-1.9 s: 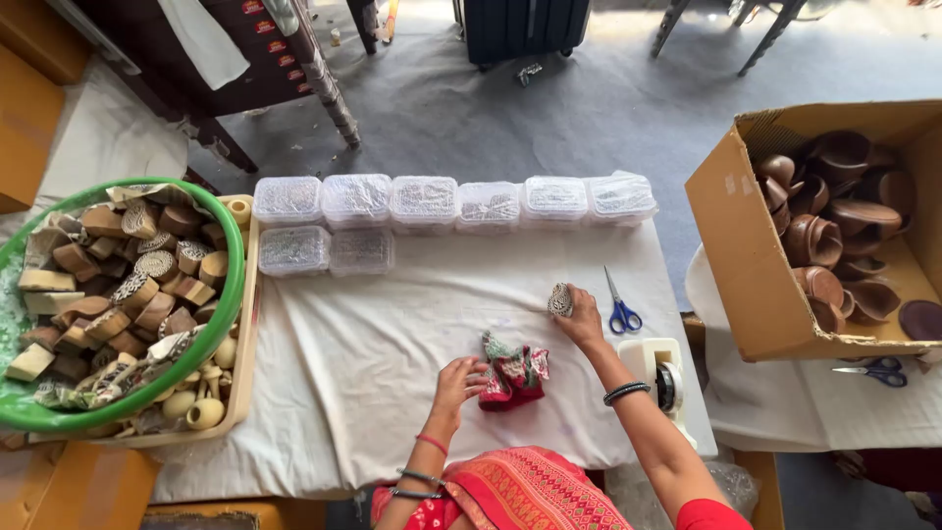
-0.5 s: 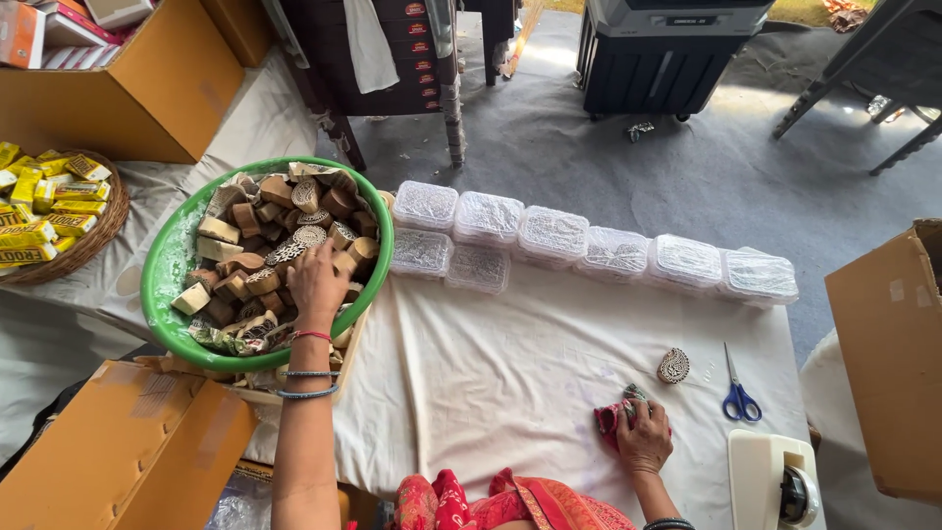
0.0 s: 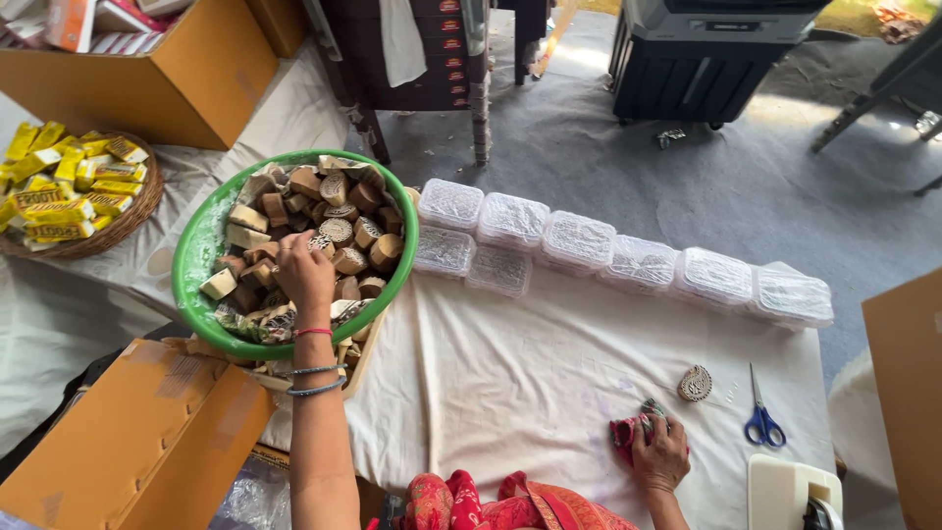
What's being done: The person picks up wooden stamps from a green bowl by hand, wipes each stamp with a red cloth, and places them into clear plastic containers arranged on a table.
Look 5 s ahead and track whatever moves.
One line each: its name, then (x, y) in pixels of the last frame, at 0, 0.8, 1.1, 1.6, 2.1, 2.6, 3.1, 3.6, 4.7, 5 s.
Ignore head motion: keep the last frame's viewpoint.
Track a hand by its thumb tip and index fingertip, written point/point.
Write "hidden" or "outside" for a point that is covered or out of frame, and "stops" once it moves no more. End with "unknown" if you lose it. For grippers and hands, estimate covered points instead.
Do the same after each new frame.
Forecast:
round snowflake-pattern wooden stamp: hidden hidden hidden (311, 241) (428, 261) (598, 370) (619, 389) (609, 381) (607, 361) (606, 371)
red patterned cloth: (634, 431) (635, 431) (636, 430) (635, 431) (630, 413) (658, 374) (638, 376) (628, 382) (636, 404) (635, 410)
left hand: (316, 247)/(311, 233) (309, 273)/(290, 258) (310, 272)/(280, 259) (328, 250)/(291, 226) (445, 279)/(427, 240) (581, 343)/(607, 356) (604, 360)/(625, 374) (599, 355)/(616, 370) (585, 342)/(608, 349) (587, 342)/(608, 353)
right hand: (638, 420)/(649, 416) (640, 416)/(651, 411) (641, 417)/(652, 412) (638, 419)/(650, 414) (637, 417)/(645, 404) (679, 376)/(684, 359) (651, 376)/(659, 364) (638, 382)/(647, 366) (648, 386)/(656, 375) (647, 392)/(654, 379)

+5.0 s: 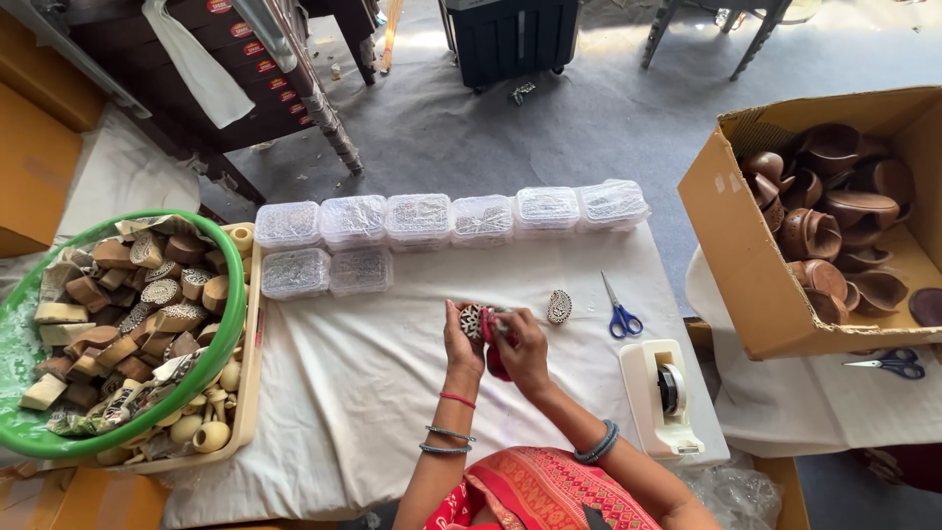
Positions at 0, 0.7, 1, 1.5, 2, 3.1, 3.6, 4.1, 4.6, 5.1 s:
round snowflake-pattern wooden stamp: (471, 321) (489, 326) (483, 333) (493, 324) (465, 316) (486, 329) (492, 323) (495, 316) (491, 334) (484, 340)
left hand: (446, 302)/(467, 304) (468, 310)/(494, 315) (460, 310)/(482, 330) (483, 319)/(493, 328) (448, 308)/(469, 310) (470, 310)/(490, 320) (477, 318)/(487, 318) (489, 323)/(496, 322) (499, 340)/(490, 333) (487, 342)/(484, 326)
right hand: (495, 325)/(498, 312) (493, 313)/(496, 310) (502, 306)/(497, 305) (504, 304)/(505, 311) (494, 338)/(492, 319) (505, 314)/(501, 301) (512, 318)/(510, 320) (510, 314)/(507, 308) (500, 320)/(497, 312) (494, 322)/(491, 316)

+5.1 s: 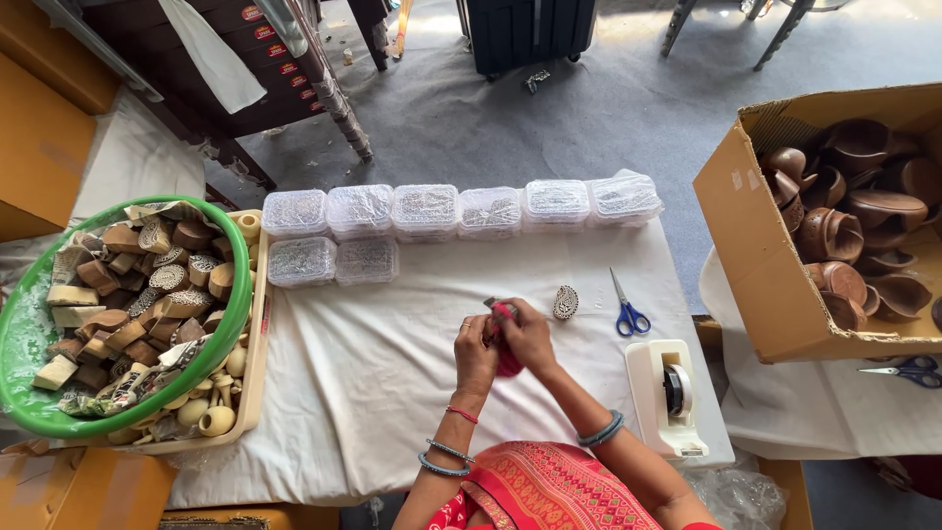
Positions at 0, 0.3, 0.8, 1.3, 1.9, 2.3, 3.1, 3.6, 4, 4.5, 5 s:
round snowflake-pattern wooden stamp: (490, 331) (488, 333) (476, 313) (498, 331) (489, 323) (482, 318) (484, 322) (485, 318) (474, 316) (495, 321) (486, 323)
red patterned cloth: (505, 340) (503, 335) (519, 350) (507, 350) (509, 347) (501, 333) (501, 342) (500, 342) (494, 347) (504, 359) (500, 343)
left hand: (492, 333)/(491, 317) (491, 336)/(489, 320) (474, 315)/(477, 309) (493, 324)/(504, 322) (474, 314)/(494, 312) (466, 310)/(489, 304) (482, 314)/(490, 309) (475, 314)/(477, 315) (476, 309)/(469, 306) (486, 313)/(489, 302) (476, 314)/(482, 316)

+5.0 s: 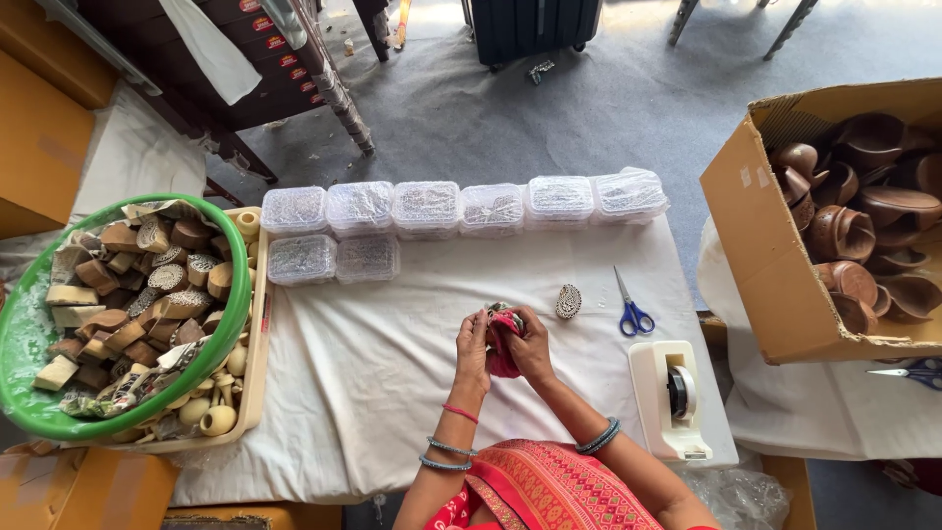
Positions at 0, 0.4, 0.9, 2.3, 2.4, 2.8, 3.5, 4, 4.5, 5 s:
red patterned cloth: (503, 342) (516, 345) (511, 318) (511, 335) (508, 331) (502, 334) (512, 357) (508, 356) (508, 358) (508, 344)
left hand: (479, 312)/(485, 314) (509, 319)/(501, 311) (456, 304)/(491, 315) (506, 338)/(477, 290) (503, 338)/(475, 290) (498, 342)/(479, 293) (511, 334)/(482, 298) (512, 333)/(496, 303) (491, 328)/(486, 302) (478, 320)/(484, 306)
right hand: (499, 324)/(502, 314) (508, 307)/(506, 302) (506, 316)/(507, 296) (504, 318)/(500, 295) (499, 318)/(499, 296) (492, 322)/(499, 310) (530, 319)/(523, 308) (515, 310)/(505, 309) (516, 320)/(509, 320) (507, 330)/(504, 303)

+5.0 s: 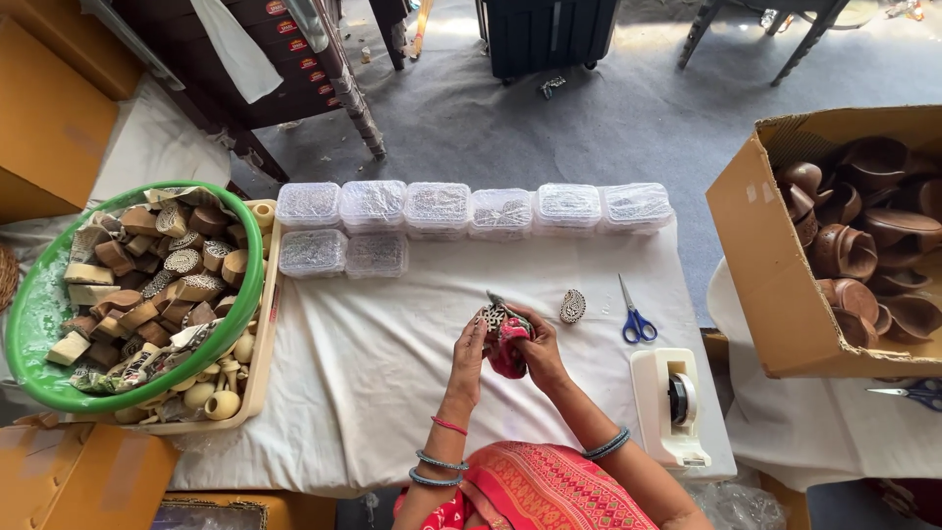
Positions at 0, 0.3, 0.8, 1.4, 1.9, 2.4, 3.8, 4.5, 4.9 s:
round snowflake-pattern wooden stamp: (496, 321) (501, 332) (490, 333) (487, 331) (483, 333) (496, 335) (484, 334) (495, 348) (542, 314)
red patterned cloth: (509, 347) (516, 352) (504, 342) (508, 361) (504, 349) (509, 363) (509, 376) (526, 381) (526, 381)
left hand: (481, 322)/(487, 309) (494, 328)/(499, 313) (500, 340)/(489, 312) (488, 333)/(478, 317) (493, 342)/(484, 313) (499, 341)/(487, 316) (502, 349)/(479, 315) (497, 361)/(486, 331) (512, 381)/(498, 351)
right hand: (509, 334)/(507, 307) (517, 318)/(516, 310) (504, 332)/(499, 306) (507, 321)/(503, 316) (498, 339)/(490, 320) (519, 325)/(510, 314) (516, 338)/(516, 337) (486, 364)/(499, 327) (533, 327)/(541, 293)

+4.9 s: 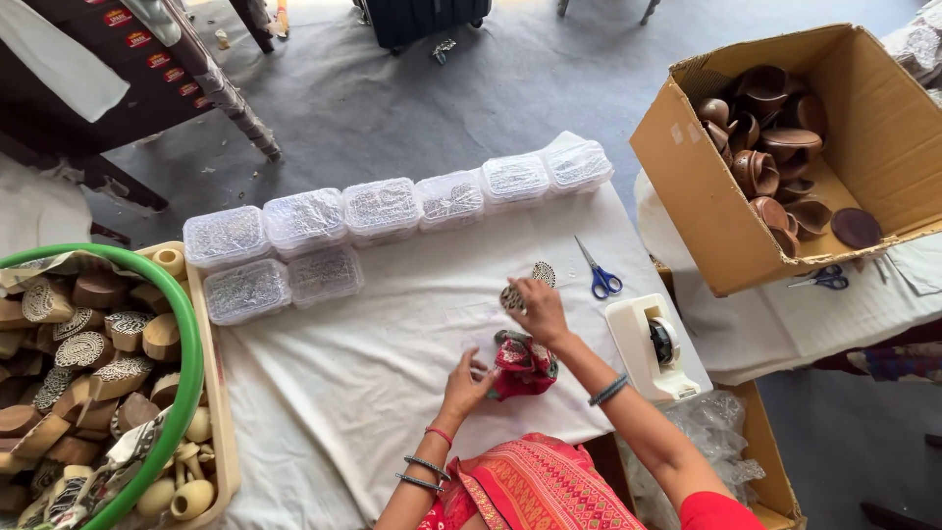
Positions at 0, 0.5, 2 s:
left hand: (497, 373)/(474, 346) (488, 377)/(486, 361) (256, 518)/(249, 508)
right hand: (507, 314)/(507, 279) (520, 294)/(512, 262) (548, 348)/(561, 331)

